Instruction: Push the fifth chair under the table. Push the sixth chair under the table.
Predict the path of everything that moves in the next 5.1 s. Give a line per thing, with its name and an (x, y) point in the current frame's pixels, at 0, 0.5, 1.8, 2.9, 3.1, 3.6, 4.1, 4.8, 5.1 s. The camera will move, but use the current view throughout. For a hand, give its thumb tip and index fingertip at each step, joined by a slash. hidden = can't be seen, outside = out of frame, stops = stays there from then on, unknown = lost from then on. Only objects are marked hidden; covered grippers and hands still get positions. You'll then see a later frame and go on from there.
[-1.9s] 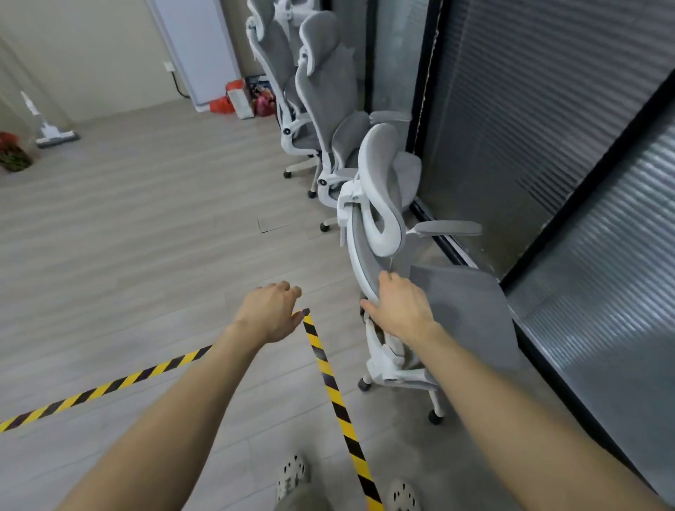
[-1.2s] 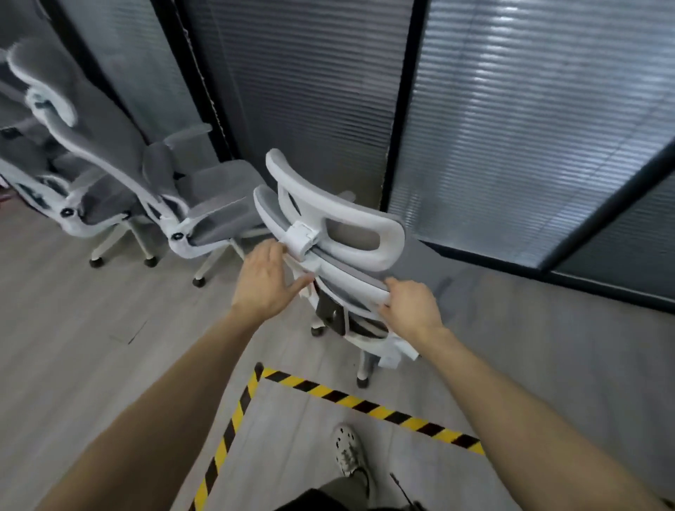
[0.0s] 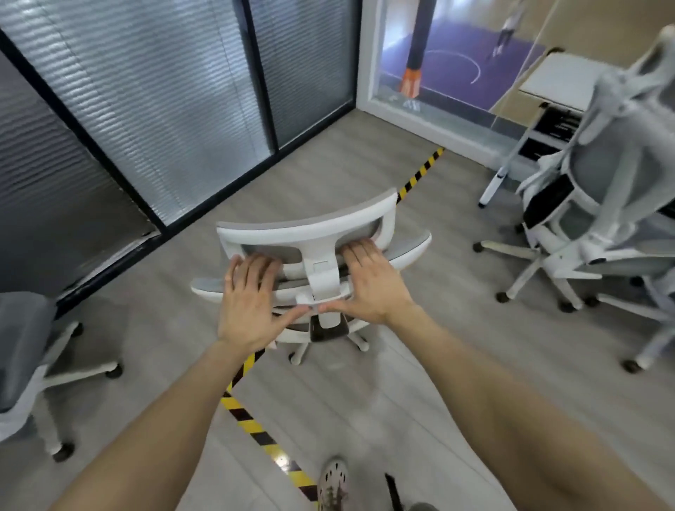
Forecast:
white mesh office chair: (319, 284) (468, 417) outside hidden hidden hidden hidden hidden hidden
left hand: (308, 302)/(274, 264) (436, 426)/(415, 352) outside unknown
right hand: (317, 306)/(346, 253) (468, 445)/(501, 376) outside unknown

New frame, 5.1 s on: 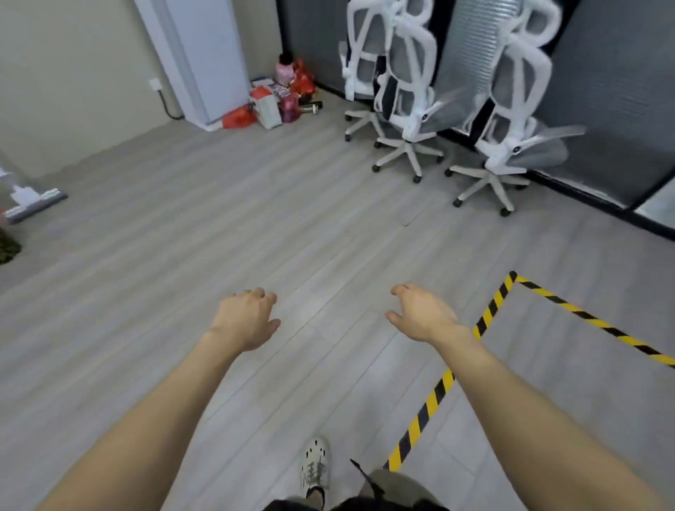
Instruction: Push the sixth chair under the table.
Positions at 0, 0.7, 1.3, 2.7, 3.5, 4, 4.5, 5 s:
white mesh office chair: (517, 116) (517, 116) (517, 116) (497, 125) (484, 182) (472, 253) (472, 389) outside
left hand: (281, 319)/(270, 301) (419, 142)/(413, 135) (454, 75)/(450, 73) (488, 61)/(508, 52) (470, 116)/(505, 115) (466, 195)/(506, 206) (461, 332)/(527, 383) outside
right hand: (389, 310)/(398, 292) (474, 157)/(482, 155) (495, 84)/(501, 85) (489, 57)/(517, 59) (465, 119)/(489, 135) (455, 199)/(473, 222) (449, 346)/(463, 404) outside

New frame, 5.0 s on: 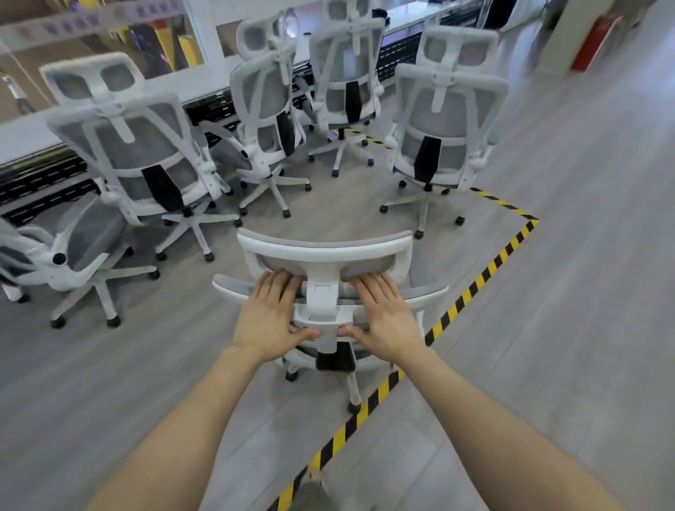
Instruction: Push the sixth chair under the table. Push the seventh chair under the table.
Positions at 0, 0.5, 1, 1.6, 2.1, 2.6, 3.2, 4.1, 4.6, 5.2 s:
white mesh office chair: (327, 308) (363, 219) (390, 183) (404, 173) (401, 191) stops
left hand: (324, 332)/(298, 280) (355, 213)/(347, 174) (381, 162)/(379, 126) (364, 158)/(356, 146) (181, 375)/(159, 371) outside unknown
right hand: (337, 326)/(355, 277) (365, 212)/(387, 181) (390, 160)/(410, 143) (396, 163)/(407, 146) (248, 321)/(242, 308) outside unknown

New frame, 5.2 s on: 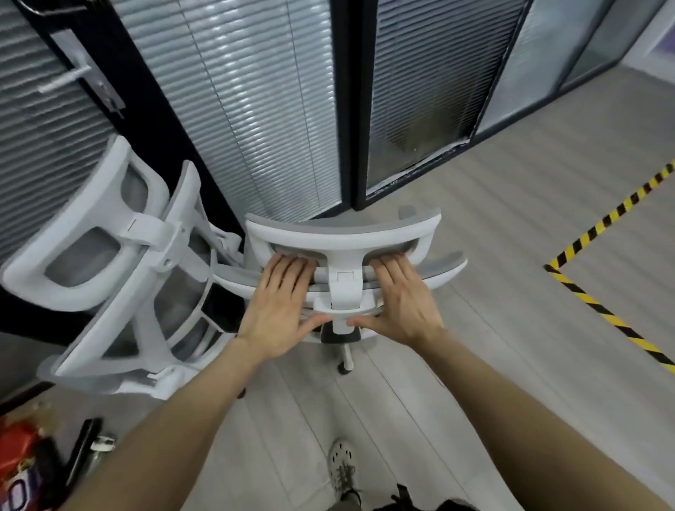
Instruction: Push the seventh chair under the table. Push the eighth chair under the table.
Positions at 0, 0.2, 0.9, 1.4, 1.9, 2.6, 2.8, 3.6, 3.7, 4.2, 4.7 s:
white mesh office chair: (341, 290) (372, 284) (554, 303) outside outside outside outside outside outside outside hidden
left hand: (330, 310)/(305, 262) (378, 306)/(356, 255) (674, 329)/(662, 267) outside outside outside outside outside outside outside outside
right hand: (346, 320)/(374, 261) (394, 317)/(424, 257) outside outside outside outside outside outside outside outside outside

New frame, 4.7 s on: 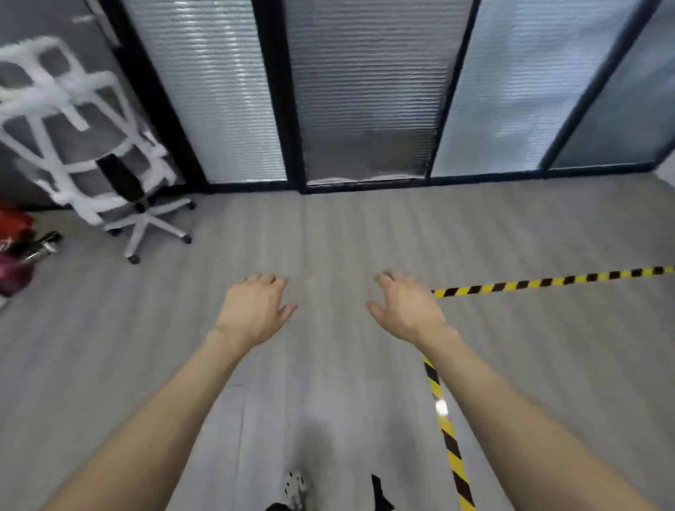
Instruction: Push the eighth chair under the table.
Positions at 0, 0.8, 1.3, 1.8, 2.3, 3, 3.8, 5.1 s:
white mesh office chair: (90, 148) (90, 148) (90, 148) (86, 138) (89, 143) (94, 163) (202, 233) (611, 440)
left hand: (296, 305)/(281, 288) (71, 206)/(53, 207) (59, 154)/(44, 156) (53, 110)/(37, 108) (54, 105)/(33, 97) (39, 145)/(39, 123) (146, 219)/(176, 190) (589, 392)/outside
right hand: (367, 300)/(379, 282) (138, 184)/(144, 176) (106, 138)/(113, 135) (65, 98)/(65, 74) (63, 104)/(70, 85) (40, 140)/(76, 123) (153, 230)/(201, 215) (583, 417)/outside

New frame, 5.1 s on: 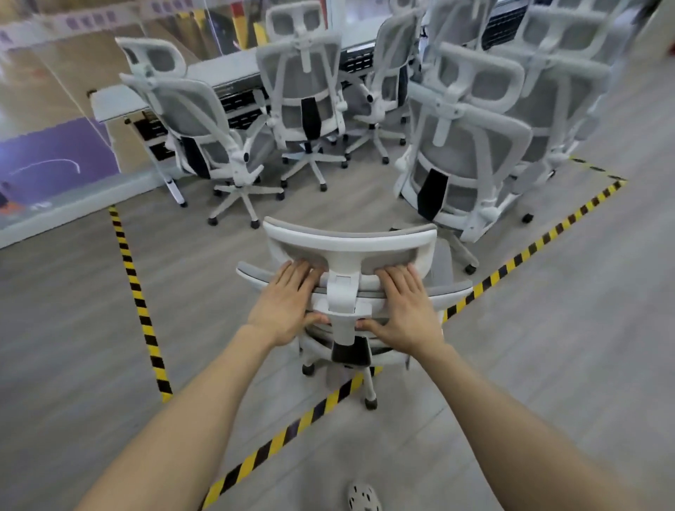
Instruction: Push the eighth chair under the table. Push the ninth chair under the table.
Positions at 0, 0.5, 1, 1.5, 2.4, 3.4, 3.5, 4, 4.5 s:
white mesh office chair: (348, 300) (330, 231) (297, 211) (266, 215) (220, 166) hidden hidden hidden hidden
white mesh office chair: (200, 132) (200, 132) (200, 132) (200, 132) (200, 132) (203, 133) (202, 134) (197, 146) (215, 148)
left hand: (329, 317)/(316, 268) (314, 236)/(320, 203) (283, 217)/(299, 188) (226, 204)/(239, 188) (113, 156)/(116, 152) (125, 108)/(125, 107) (125, 104)/(124, 103) (150, 100)/(139, 84) (175, 102)/(158, 89)
right hand: (356, 320)/(380, 273) (330, 242)/(369, 215) (286, 222)/(327, 203) (252, 242)/(274, 231) (156, 152)/(171, 150) (153, 98)/(162, 79) (149, 95)/(164, 81) (157, 96)/(171, 84) (185, 99)/(193, 86)

